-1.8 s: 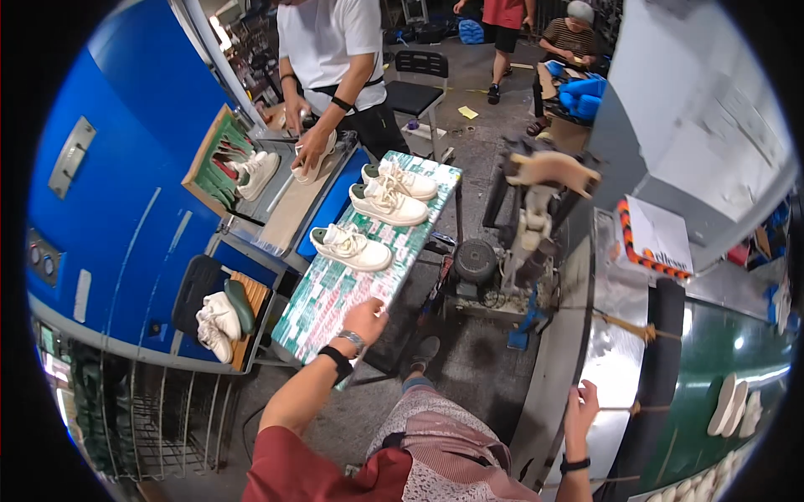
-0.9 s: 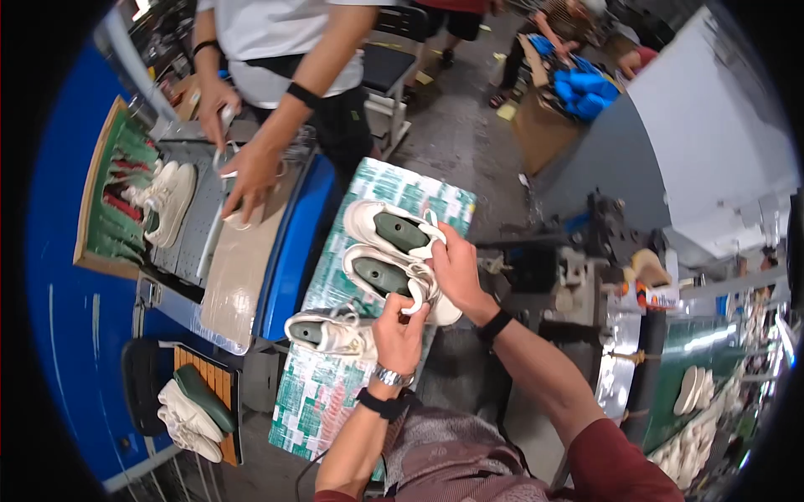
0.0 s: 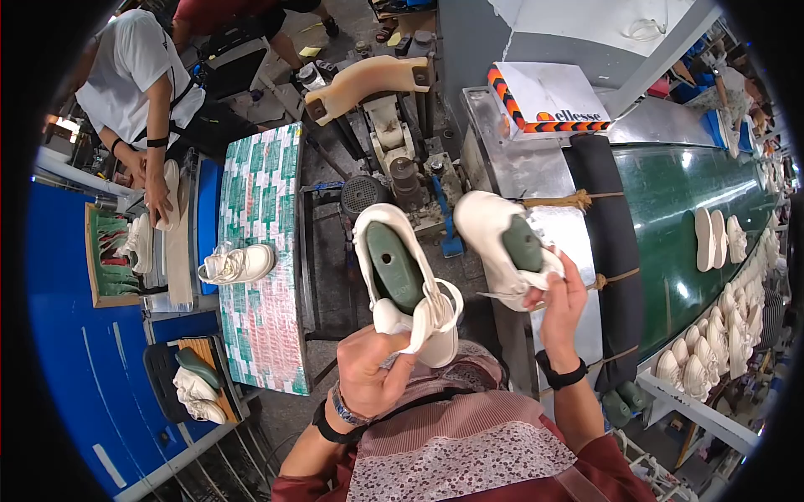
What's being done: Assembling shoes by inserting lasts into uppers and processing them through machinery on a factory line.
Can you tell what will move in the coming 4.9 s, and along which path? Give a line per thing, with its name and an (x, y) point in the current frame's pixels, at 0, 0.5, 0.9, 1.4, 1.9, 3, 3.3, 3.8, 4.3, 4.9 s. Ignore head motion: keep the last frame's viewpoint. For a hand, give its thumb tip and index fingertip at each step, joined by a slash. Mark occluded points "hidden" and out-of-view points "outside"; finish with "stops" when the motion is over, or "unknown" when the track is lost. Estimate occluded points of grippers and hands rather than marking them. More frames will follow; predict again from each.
white sneaker: (406, 285) (491, 312) (446, 202) (423, 201) (424, 204) (478, 255) (559, 207) (549, 213) stops
white sneaker: (505, 248) (594, 278) (594, 278) (594, 278) (594, 278) (594, 278) (594, 278) (599, 282) (453, 218) (383, 206)
green shoe last: (394, 266) (463, 256) hidden hidden hidden (551, 288) (581, 362) (591, 360) stops
green shoe last: (523, 243) (611, 260) (611, 260) (611, 260) (611, 260) (611, 260) (611, 260) (616, 260) hidden hidden
left hand: (416, 345)/(410, 340) (464, 335)/(447, 332) (407, 205)/(412, 205) (414, 216)/(435, 209) (423, 202)/(462, 195) (456, 277)/(435, 244) (518, 230)/(514, 202) (505, 282)/(489, 253) (440, 207)/(481, 210) (411, 209)/(452, 201)
right hand: (553, 271)/(550, 248) (543, 269)/(520, 255) (455, 179)/(476, 139) (404, 196)/(422, 131) (422, 206)/(443, 143) (576, 297)/(540, 278) (581, 359)/(594, 358) (584, 279)/(608, 272) (472, 240)/(514, 178) (404, 225)/(435, 152)

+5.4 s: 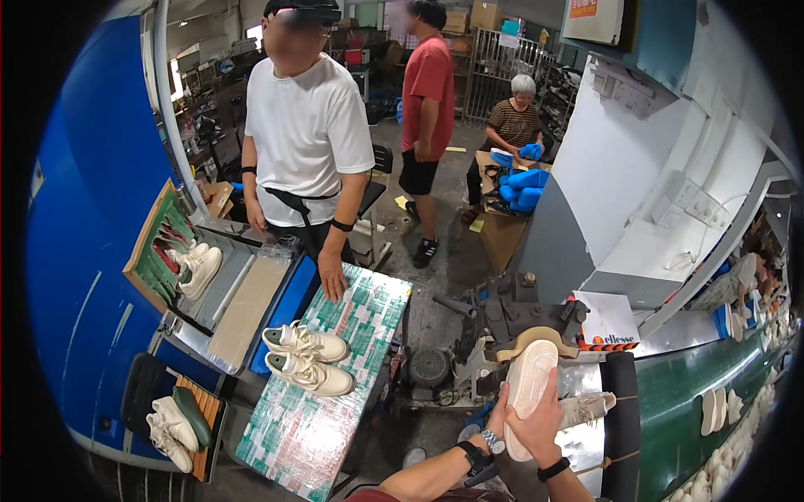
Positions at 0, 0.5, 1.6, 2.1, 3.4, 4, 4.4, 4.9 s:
white sneaker: (584, 409) (584, 409) (589, 386) (701, 430) outside hidden hidden hidden
white sneaker: (530, 395) (506, 427) (581, 428) (690, 449) outside hidden hidden hidden
green shoe last: hidden (500, 361) (593, 501) outside outside outside outside hidden
left hand: (506, 384)/(531, 385) (442, 406)/(468, 413) (560, 399)/(555, 384) (662, 443)/(674, 434) outside outside outside outside
right hand: (513, 408)/(558, 368) (539, 401)/(536, 397) (596, 501)/(616, 499) outside/(586, 495) outside outside outside unknown

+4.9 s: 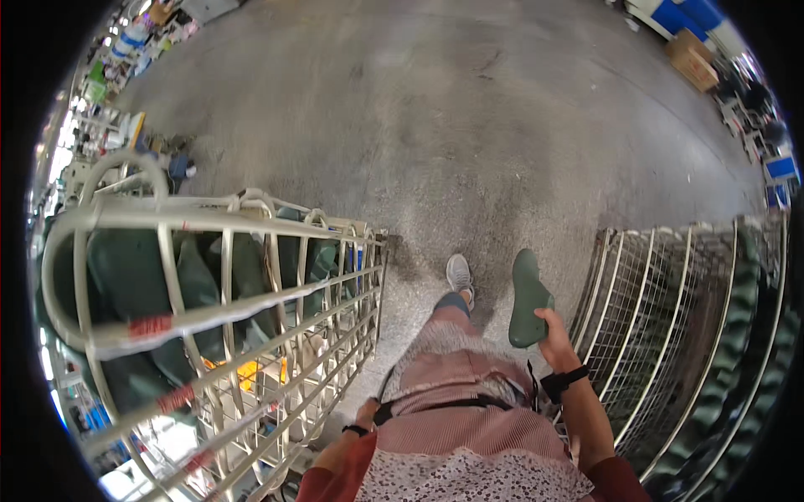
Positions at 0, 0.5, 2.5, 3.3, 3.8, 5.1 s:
green shoe last: (329, 331) (393, 258) hidden hidden hidden hidden
green shoe last: (528, 299) (489, 120) hidden hidden hidden hidden
left hand: (381, 401)/(377, 398) (415, 296)/(388, 294) (398, 249)/(398, 256) (487, 182)/(490, 190) (501, 236)/(501, 237) outside
right hand: (539, 309)/(532, 304) (495, 116)/(494, 121) (360, 251)/(367, 255) (429, 194)/(428, 203) (440, 280)/(435, 283) outside

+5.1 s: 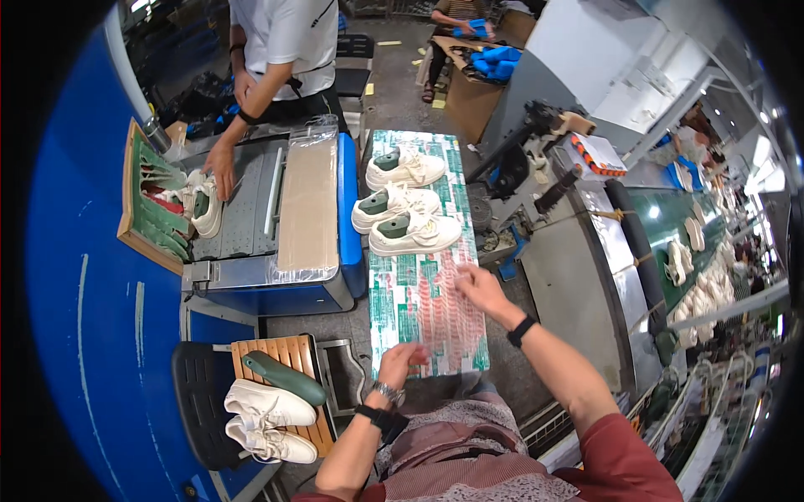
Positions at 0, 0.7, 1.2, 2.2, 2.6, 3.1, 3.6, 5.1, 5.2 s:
white sneaker: (415, 233) (402, 242) (468, 260) (625, 233) (597, 201) (581, 197) (587, 193) (608, 211) (608, 211)
white sneaker: (396, 207) (393, 211) (487, 214) (625, 253) stops
green shoe last: (393, 227) (388, 241) (481, 255) (622, 216) hidden hidden hidden (633, 289) (634, 288)
green shoe last: (373, 203) (376, 215) (492, 213) (635, 225) (635, 225) hidden hidden (640, 231) (639, 230)
left hand: (412, 342)/(422, 350) (400, 242)/(416, 235) (509, 273)/(510, 276) (640, 238)/(645, 242) (584, 188)/(578, 189) (560, 197)/(558, 199) (580, 193)/(594, 193) (622, 250)/(621, 236) (622, 250)/(621, 237)
right hand: (457, 282)/(459, 272) (403, 212)/(393, 202) (520, 229)/(505, 212) (633, 227)/(609, 227) (610, 180)/(601, 172) (586, 181)/(591, 155) (593, 184)/(603, 158) (629, 299)/(637, 297) (630, 297)/(638, 295)

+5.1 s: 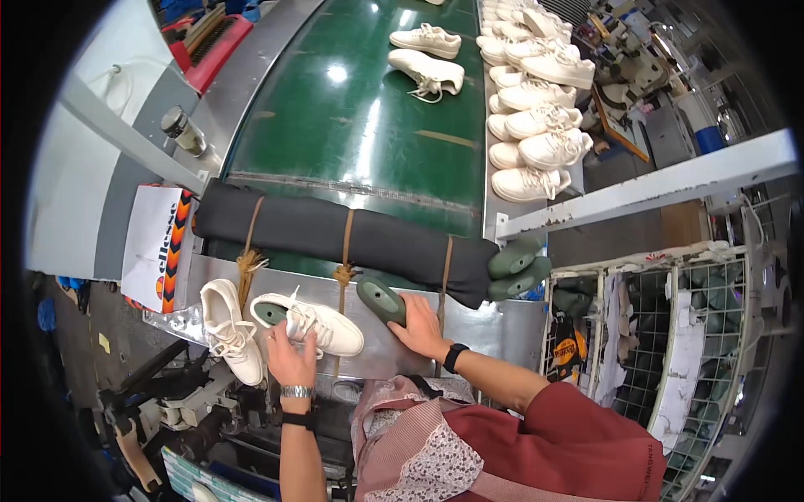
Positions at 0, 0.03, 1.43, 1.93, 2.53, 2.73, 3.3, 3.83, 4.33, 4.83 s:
white sneaker: (232, 330) (232, 330) (232, 330) (232, 330) (232, 330) (232, 330) (230, 312) (405, 146) (405, 146) hidden
white sneaker: (309, 324) (308, 325) (214, 426) (210, 432) (322, 500) (306, 475) (267, 336) (388, 186) (388, 186) hidden
green shoe last: (383, 302) (381, 303) hidden hidden (402, 312) (402, 312) (402, 312) (402, 312) (418, 372) outside
green shoe last: (271, 312) (269, 314) hidden hidden outside (201, 470) (385, 317) (428, 353) (454, 417) outside
left hand: (300, 338)/(274, 325) (299, 337)/(276, 325) (233, 446)/(230, 421) (209, 460)/(199, 425) outside/(301, 497) (306, 494)/(289, 473) (260, 338)/(229, 327) (371, 264)/(363, 232) (406, 372)/(403, 364) outside
right hand: (392, 324)/(401, 296) (390, 324)/(398, 295) (220, 480)/(164, 458) (231, 479)/(174, 469) (199, 481)/(201, 469) (250, 465)/(219, 401) (382, 331)/(397, 291) (374, 374)/(378, 347) (416, 405)/(422, 402) outside

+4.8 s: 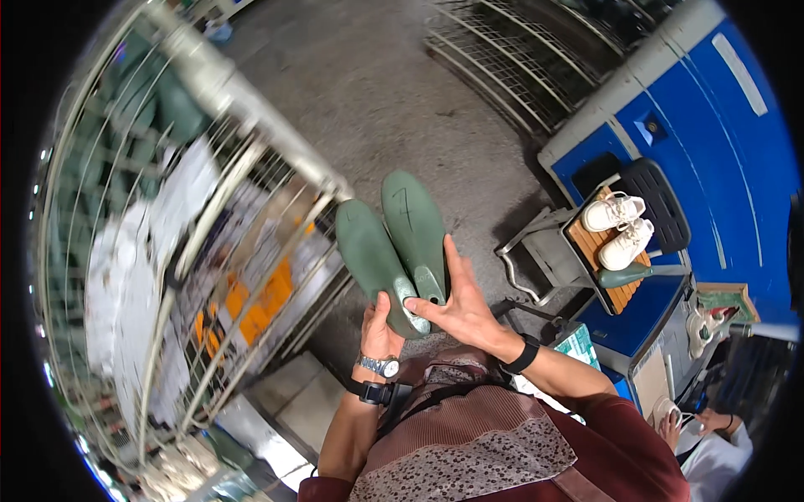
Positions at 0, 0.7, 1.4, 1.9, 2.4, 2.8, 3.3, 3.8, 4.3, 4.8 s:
green shoe last: (377, 264) (357, 38) (270, 58) (233, 104) (227, 151) (246, 165) hidden hidden hidden hidden
green shoe last: (416, 233) (382, 20) (275, 47) (239, 110) (229, 169) (238, 187) hidden hidden hidden hidden
left hand: (379, 293)/(391, 277) (363, 58)/(377, 64) (279, 63)/(286, 73) (250, 100)/(257, 115) (243, 140)/(254, 156) (260, 159)/(274, 170) (287, 154)/(295, 167) (308, 86)/(314, 95) (361, 91)/(368, 101) (488, 157)/(505, 165)
right hand: (409, 307)/(453, 239) (396, 52)/(411, 19) (286, 36)/(285, 45) (242, 96)/(247, 106) (231, 150)/(230, 164) (239, 169)/(238, 183) (292, 196)/(293, 207) (303, 102)/(306, 109) (351, 122)/(354, 133) (455, 198)/(459, 208)

